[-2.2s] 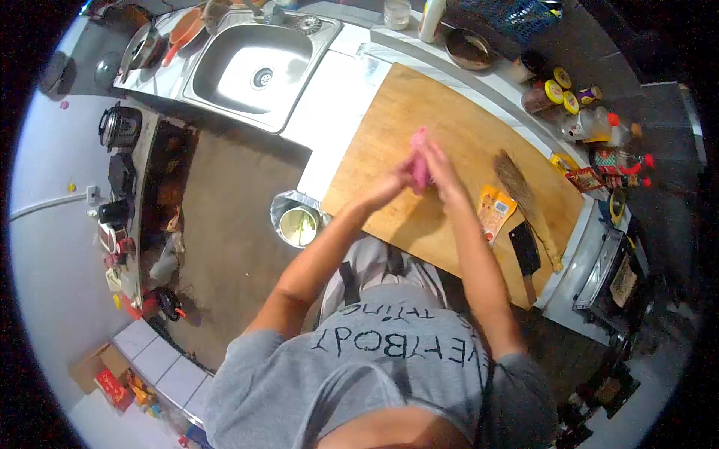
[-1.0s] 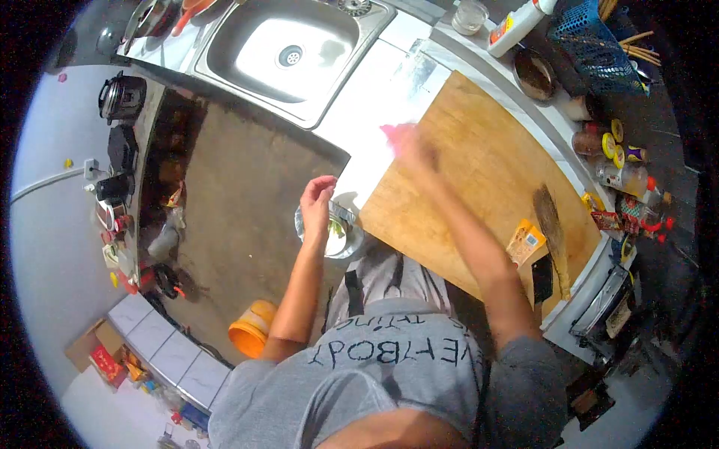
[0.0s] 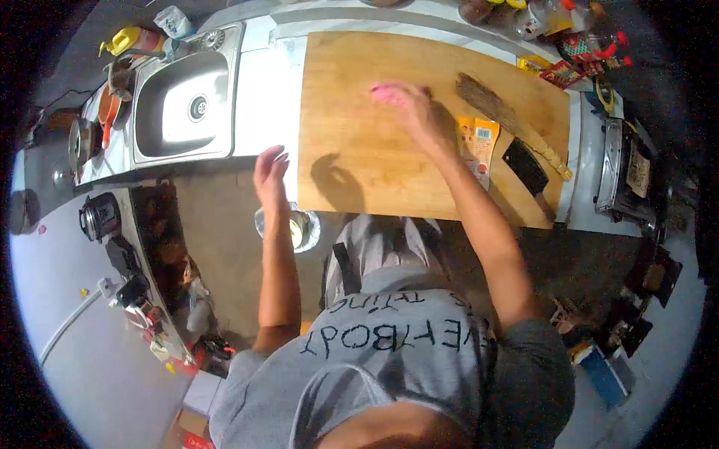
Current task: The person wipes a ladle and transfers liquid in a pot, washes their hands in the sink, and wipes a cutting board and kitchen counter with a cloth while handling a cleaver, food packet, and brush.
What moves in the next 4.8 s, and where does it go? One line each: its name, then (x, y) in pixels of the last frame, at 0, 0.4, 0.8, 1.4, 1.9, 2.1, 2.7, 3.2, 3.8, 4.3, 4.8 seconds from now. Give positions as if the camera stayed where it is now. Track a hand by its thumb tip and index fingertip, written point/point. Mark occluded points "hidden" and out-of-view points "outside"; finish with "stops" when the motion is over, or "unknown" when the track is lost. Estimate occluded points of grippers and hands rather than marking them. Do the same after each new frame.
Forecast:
pink cloth: (390, 95) (358, 166) (441, 166) (447, 163) (310, 281) (300, 297) (358, 246) (412, 190) (492, 152) (494, 158) (494, 158)
orange and white spouted food pouch: (479, 148) (479, 148) (479, 148) (473, 157) (322, 249) (301, 270) (375, 203) (427, 152) (490, 127) (498, 125) (498, 125)
straw hand brush: (511, 121) (511, 121) (503, 117) (552, 121) (392, 242) (551, 172) (442, 192) (463, 175) (463, 175) (382, 164) (312, 290)
black cleaver with wooden handle: (526, 167) (526, 167) (526, 167) (526, 167) (526, 167) (526, 167) (526, 167) (519, 166) (527, 130) (317, 237) (269, 285)
left hand: (281, 161)/(279, 149) (385, 164)/(394, 162) (469, 178)/(453, 175) (469, 185)/(458, 179) (344, 294)/(326, 275) (323, 311)/(306, 293) (407, 255)/(387, 236) (458, 193)/(447, 178) (533, 182)/(516, 172) (349, 286)/(359, 277) (293, 327)/(303, 323)
right hand: (391, 99)/(378, 98) (398, 176)/(390, 159) (541, 152)/(546, 133) (563, 167)/(569, 147) (430, 251)/(428, 225) (534, 189)/(542, 174) (428, 213)/(422, 184) (544, 208)/(552, 197) (546, 197)/(554, 185) (419, 193)/(422, 163) (372, 276)/(340, 276)

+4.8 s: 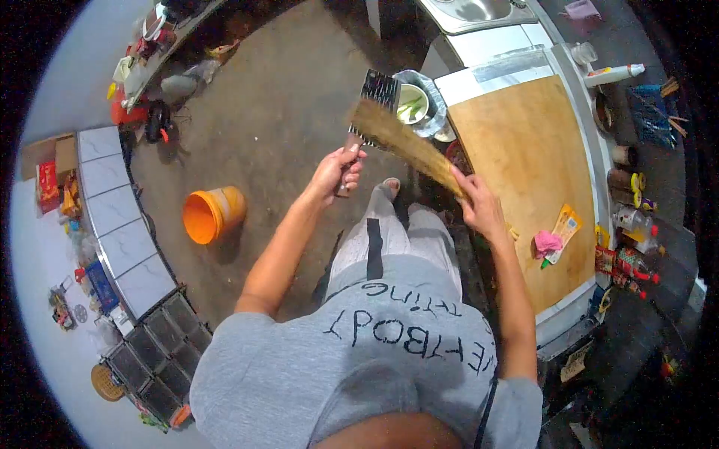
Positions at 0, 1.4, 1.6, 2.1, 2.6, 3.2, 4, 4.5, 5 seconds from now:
pink cloth: (548, 241) (548, 241) (548, 241) (548, 241) (548, 241) (548, 241) (548, 241) (553, 250) (564, 216)
straw hand brush: (413, 148) (478, 163) (515, 151) (565, 185) (565, 185) (565, 185) (572, 176) (573, 296) (560, 308)
black cleaver with wooden handle: (376, 103) (345, 123) (394, 115) (603, 269) (660, 335) (676, 327) hidden hidden hidden
left hand: (353, 147)/(362, 157) (304, 163)/(304, 152) (353, 170)/(362, 171) (577, 288)/(572, 285) (571, 289)/(576, 290) (570, 263)/(572, 256) (529, 205)/(530, 195) (547, 256)/(558, 242) (559, 221)/(561, 213)
right hand: (466, 197)/(461, 166) (496, 216)/(507, 188) (514, 201)/(533, 183) (571, 285)/(573, 278) (646, 329)/(644, 330) (667, 315)/(665, 315) (550, 227)/(569, 217) (537, 318)/(549, 318) (524, 328)/(543, 328)

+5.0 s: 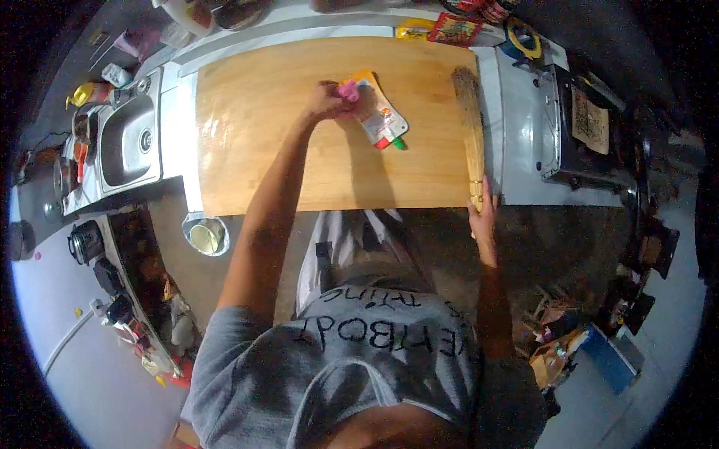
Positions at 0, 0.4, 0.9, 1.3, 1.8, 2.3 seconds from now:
pink cloth: (348, 92) (331, 121) (184, 284) (197, 298) (244, 214) (265, 198)
orange and white spouted food pouch: (374, 110) (374, 126) (187, 265) (195, 278) (270, 183) (335, 118)
straw hand brush: (473, 140) (464, 161) (257, 235) (245, 107) (252, 48) (252, 48)
left hand: (348, 106)/(342, 97) (338, 134)/(336, 125) (189, 289)/(177, 270) (199, 304)/(189, 287) (247, 225)/(243, 206) (265, 201)/(264, 190)
right hand: (471, 203)/(486, 178) (459, 222)/(475, 199) (312, 266)/(292, 245) (297, 134)/(276, 114) (299, 154)/(289, 149) (372, 118)/(370, 114)

